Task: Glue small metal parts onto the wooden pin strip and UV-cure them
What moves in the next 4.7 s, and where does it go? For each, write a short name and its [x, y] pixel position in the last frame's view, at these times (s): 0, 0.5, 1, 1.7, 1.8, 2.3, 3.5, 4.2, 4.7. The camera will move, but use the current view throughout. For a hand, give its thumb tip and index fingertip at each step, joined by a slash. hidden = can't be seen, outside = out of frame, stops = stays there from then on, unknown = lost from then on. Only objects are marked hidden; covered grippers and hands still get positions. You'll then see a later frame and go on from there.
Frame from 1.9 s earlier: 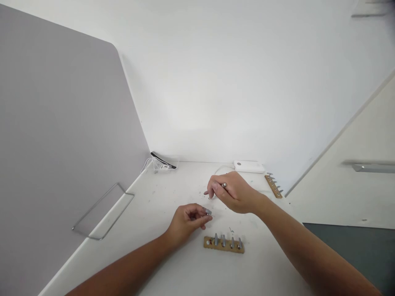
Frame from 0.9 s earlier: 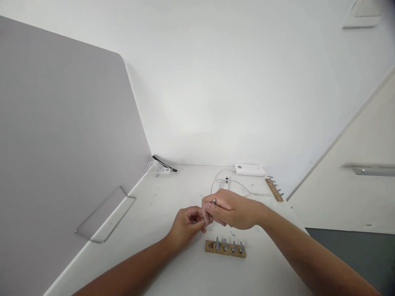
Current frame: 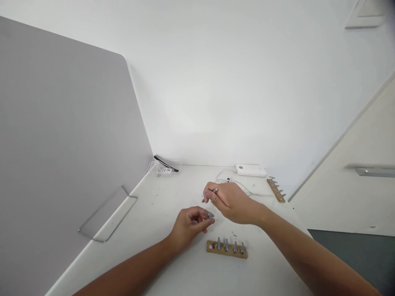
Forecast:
pink pen-shaped tool with metal end: [210, 195] [215, 211] [216, 192] [215, 192] [215, 193] [212, 198] [217, 185] [216, 190] [216, 191]
right hand: [208, 192]/[208, 202] [209, 205]/[218, 224] [212, 191]/[217, 203] [212, 189]/[213, 200] [212, 189]/[215, 201] [209, 194]/[212, 209] [215, 178]/[215, 188] [213, 185]/[215, 195] [212, 186]/[215, 196]

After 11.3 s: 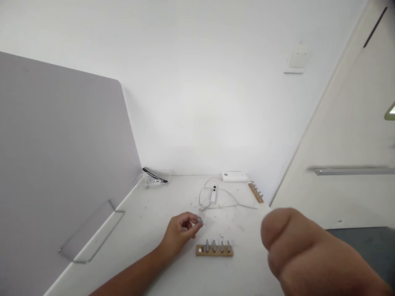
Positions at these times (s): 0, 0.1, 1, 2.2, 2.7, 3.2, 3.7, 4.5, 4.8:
pink pen-shaped tool with metal end: hidden hidden [198, 203] [196, 212] [203, 222] [206, 204] [199, 205] [203, 198] [206, 210]
left hand: [202, 223]/[200, 224] [202, 223]/[199, 224] [204, 229]/[202, 228] [204, 229]/[198, 232] [203, 229]/[200, 232] [203, 227]/[200, 227] stops

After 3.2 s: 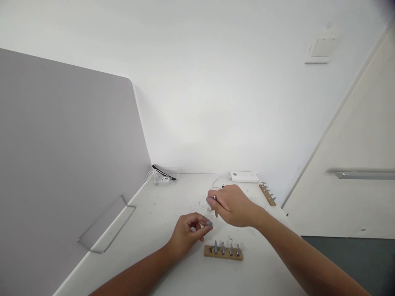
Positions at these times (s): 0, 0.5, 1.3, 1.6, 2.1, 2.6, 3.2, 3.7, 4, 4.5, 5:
pink pen-shaped tool with metal end: [215, 204] [209, 205] [212, 198] [216, 211] [216, 200] [210, 201] [211, 201] [209, 214] [219, 197] [222, 208] [239, 227]
left hand: [212, 227]/[209, 226] [211, 226]/[207, 227] [212, 226]/[208, 225] [212, 225]/[208, 226] [212, 225]/[208, 224] [212, 226]/[209, 225] [212, 228]/[210, 226] [212, 228]/[209, 230] [213, 228]/[211, 227] [213, 229]/[211, 228] [216, 234]/[209, 238]
right hand: [208, 201]/[216, 210] [205, 201]/[207, 209] [209, 194]/[211, 201] [207, 205]/[216, 215] [210, 197]/[215, 206] [206, 197]/[210, 204] [206, 197]/[210, 205] [203, 210]/[211, 219] [212, 194]/[216, 205] [215, 203]/[216, 217] [241, 223]/[232, 231]

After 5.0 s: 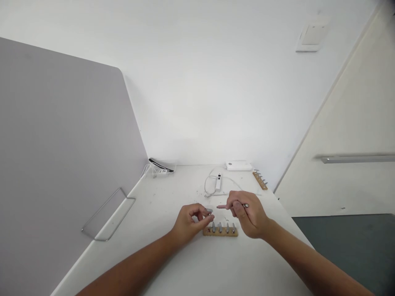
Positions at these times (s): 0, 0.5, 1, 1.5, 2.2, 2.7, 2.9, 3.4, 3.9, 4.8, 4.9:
pink pen-shaped tool with metal end: [233, 206] [231, 220] [237, 215] [232, 217] [229, 218] [231, 235] [228, 231] [233, 220] [231, 226] [232, 219] [235, 215]
small metal stand with gray nail tip: [209, 212] [213, 220] [213, 221] [213, 225] [214, 226] stops
left hand: [213, 216]/[206, 220] [216, 223]/[211, 225] [216, 224]/[212, 224] [216, 228]/[211, 228] [216, 228]/[211, 227] [217, 231]/[210, 229] [217, 232]/[212, 230] [215, 232]/[214, 233] [216, 231]/[213, 232] stops
right hand: [234, 203]/[227, 210] [233, 220]/[225, 225] [236, 211]/[232, 222] [233, 215]/[227, 222] [230, 215]/[224, 222] [226, 228]/[226, 241] [229, 227]/[224, 236] [232, 217]/[230, 225] [232, 223]/[227, 233] [235, 214]/[227, 224] [236, 211]/[230, 220]

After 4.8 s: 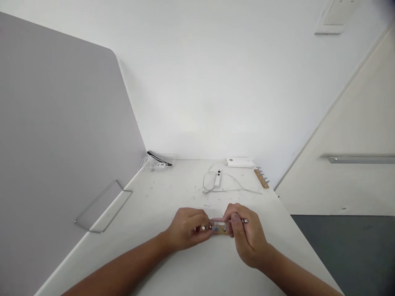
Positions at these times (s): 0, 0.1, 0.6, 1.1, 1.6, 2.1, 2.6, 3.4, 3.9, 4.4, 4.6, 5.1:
pink pen-shaped tool with metal end: [230, 220] [232, 215] [227, 227] [234, 217] [230, 220] [228, 234] [234, 241] [233, 240] [235, 219] [236, 220] [241, 198] [236, 195]
right hand: [232, 215]/[224, 224] [235, 211]/[227, 220] [228, 225]/[220, 235] [233, 212]/[230, 224] [231, 217]/[225, 225] [229, 228]/[224, 239] [233, 232]/[229, 246] [234, 230]/[227, 244] [235, 213]/[230, 225] [238, 209]/[230, 222] [242, 189]/[238, 199] [233, 190]/[236, 199]

